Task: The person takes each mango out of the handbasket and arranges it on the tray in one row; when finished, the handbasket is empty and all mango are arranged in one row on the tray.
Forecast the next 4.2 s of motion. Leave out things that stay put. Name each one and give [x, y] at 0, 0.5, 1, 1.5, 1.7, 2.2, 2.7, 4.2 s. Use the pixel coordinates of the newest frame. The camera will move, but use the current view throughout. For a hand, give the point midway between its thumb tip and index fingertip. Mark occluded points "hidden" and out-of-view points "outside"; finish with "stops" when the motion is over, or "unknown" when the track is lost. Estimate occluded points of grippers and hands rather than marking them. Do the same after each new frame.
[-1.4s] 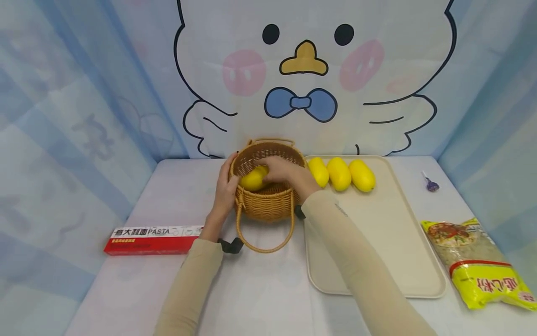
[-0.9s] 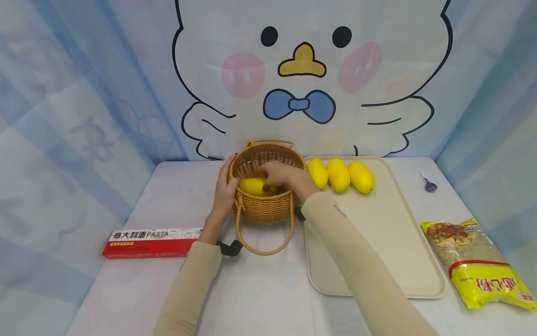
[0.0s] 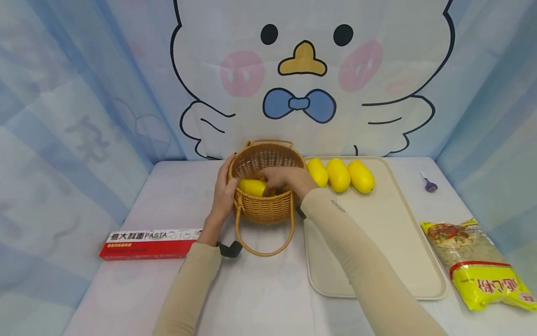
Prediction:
yellow mango: [256, 189] [256, 190] [257, 190] [258, 186] [259, 184] [262, 178] [265, 172] [298, 146]
right hand: [260, 185] [260, 186] [262, 184] [262, 182] [263, 181] [268, 174] [274, 168] [309, 146]

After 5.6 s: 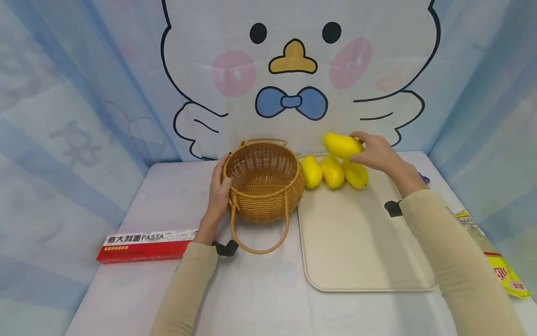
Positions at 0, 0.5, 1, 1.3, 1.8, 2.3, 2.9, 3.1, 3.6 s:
yellow mango: [343, 145] [361, 149] [376, 156] [376, 164] [377, 171] stops
right hand: [350, 148] [368, 150] [382, 158] [383, 165] [384, 174] [384, 170] [385, 165] [386, 164] [399, 165]

